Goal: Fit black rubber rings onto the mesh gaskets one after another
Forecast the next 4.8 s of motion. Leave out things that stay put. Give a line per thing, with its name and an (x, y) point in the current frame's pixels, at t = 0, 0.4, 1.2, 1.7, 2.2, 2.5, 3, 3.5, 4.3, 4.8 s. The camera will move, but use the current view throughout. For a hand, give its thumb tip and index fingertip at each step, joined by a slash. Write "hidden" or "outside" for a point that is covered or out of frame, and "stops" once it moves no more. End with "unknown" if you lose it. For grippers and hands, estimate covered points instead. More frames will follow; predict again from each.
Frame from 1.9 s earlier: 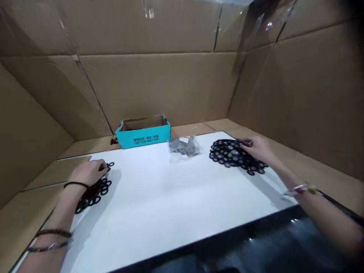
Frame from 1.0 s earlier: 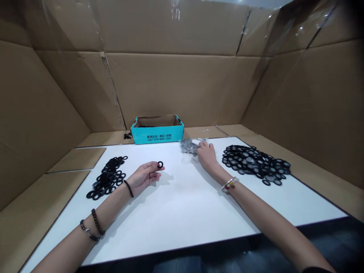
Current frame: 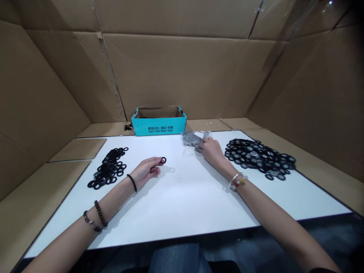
black rubber ring: (163, 160) (163, 161) (161, 159) (159, 158) (159, 159) (163, 162) (155, 150) (169, 163) stops
round metal mesh disc: hidden hidden (179, 160) (179, 160) (180, 160) (183, 153) (178, 158) (171, 163) stops
left hand: (162, 161)/(164, 162) (162, 161)/(164, 162) (161, 159)/(160, 162) (158, 158)/(159, 161) (158, 158)/(159, 161) (163, 160)/(161, 163) (153, 151)/(156, 152) (168, 160)/(167, 166) (173, 167)/(171, 168) (168, 164)/(168, 165)
right hand: (201, 148)/(200, 149) (201, 144)/(200, 146) (181, 160)/(182, 160) (180, 161)/(183, 160) (180, 161)/(183, 160) (183, 152)/(186, 152) (202, 137)/(200, 140) (172, 164)/(174, 165) (171, 162)/(172, 167) (172, 163)/(171, 168)

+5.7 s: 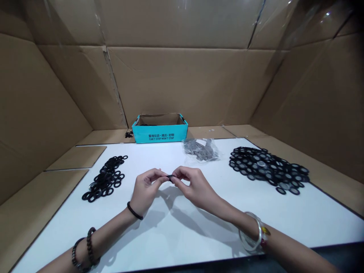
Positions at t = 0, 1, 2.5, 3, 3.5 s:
black rubber ring: (170, 177) (169, 184) (170, 181) (172, 184) (171, 188)
round metal mesh disc: (170, 177) hidden (170, 181) (172, 185) (171, 188)
left hand: (168, 177)/(168, 181) (171, 184)/(168, 189) (172, 180)/(169, 182) (175, 186)/(170, 193) (175, 188)/(170, 193)
right hand: (172, 179)/(173, 184) (169, 185)/(174, 189) (171, 185)/(177, 196) (172, 189)/(167, 181) (174, 192)/(170, 181)

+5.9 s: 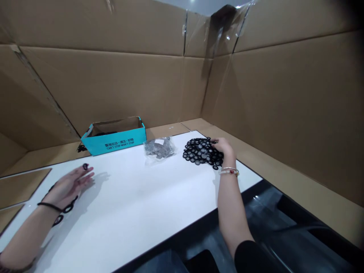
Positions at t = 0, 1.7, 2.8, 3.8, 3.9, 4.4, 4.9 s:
black rubber ring: (85, 167) hidden (104, 181) (92, 133) (89, 132) (93, 129) (96, 129)
right hand: (213, 143)/(212, 140) (202, 142)/(201, 137) (161, 157)/(164, 159) (88, 130)/(100, 137) (89, 132)/(102, 138) (95, 128)/(99, 132) (97, 126)/(100, 130)

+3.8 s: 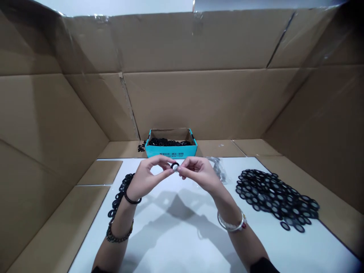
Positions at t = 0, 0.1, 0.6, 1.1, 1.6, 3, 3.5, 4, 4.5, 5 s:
black rubber ring: (175, 166) (173, 165) (177, 164) (179, 164) (180, 170) (185, 173) (185, 173) (181, 173) stops
round metal mesh disc: (176, 168) (174, 167) (177, 166) (179, 165) (180, 171) (185, 173) (185, 174) (184, 173) (183, 172) (182, 171)
left hand: (174, 170)/(175, 164) (172, 169)/(173, 163) (177, 167)/(175, 164) (179, 168)/(178, 168) (177, 173)/(177, 173) (183, 174)/(182, 175) (184, 173)/(182, 174) (183, 173)/(182, 175) (180, 168)/(181, 171) (186, 171)/(182, 173)
right hand: (177, 170)/(182, 173) (175, 168)/(181, 173) (180, 166)/(181, 167) (182, 164)/(182, 167) (184, 172)/(184, 175) (188, 176)/(188, 179) (184, 177)/(190, 182) (184, 174)/(190, 182) (187, 172)/(191, 180) (192, 165)/(191, 174)

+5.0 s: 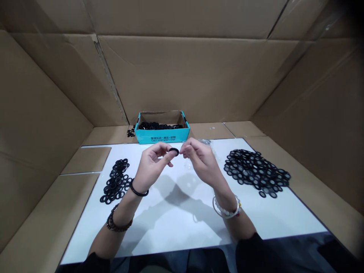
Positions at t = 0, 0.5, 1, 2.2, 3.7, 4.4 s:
black rubber ring: (173, 152) (173, 153) (171, 152) (173, 157) (173, 171) (171, 162)
round metal mesh disc: (173, 152) hidden hidden (173, 158) hidden (172, 163)
left hand: (179, 152)/(174, 155) (175, 153)/(172, 156) (174, 152)/(171, 156) (174, 158)/(172, 160) (176, 173)/(172, 177) (175, 167)/(170, 165)
right hand: (185, 146)/(184, 156) (176, 156)/(181, 167) (176, 156)/(179, 165) (180, 155)/(178, 168) (178, 173)/(181, 183) (178, 158)/(178, 175)

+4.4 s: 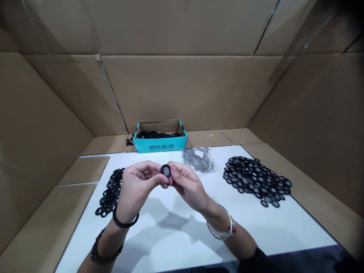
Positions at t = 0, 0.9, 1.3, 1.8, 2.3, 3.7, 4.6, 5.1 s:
black rubber ring: (166, 171) (166, 167) (171, 177) (165, 191) (172, 187) (172, 168) (164, 166) (167, 166)
round metal mesh disc: (166, 171) (166, 167) (166, 176) (165, 191) (172, 187) hidden (164, 166) (167, 166)
left hand: (170, 176)/(165, 174) (169, 167)/(168, 171) (163, 180)/(169, 178) (154, 204)/(166, 200) (152, 184)/(158, 188) (164, 171)/(165, 172) (166, 166)/(155, 154) (168, 165)/(160, 154)
right hand: (171, 167)/(172, 184) (170, 163)/(173, 180) (174, 172)/(167, 176) (173, 191)/(169, 177) (172, 199)/(164, 179) (171, 170)/(171, 172) (170, 169)/(160, 162) (171, 171)/(163, 162)

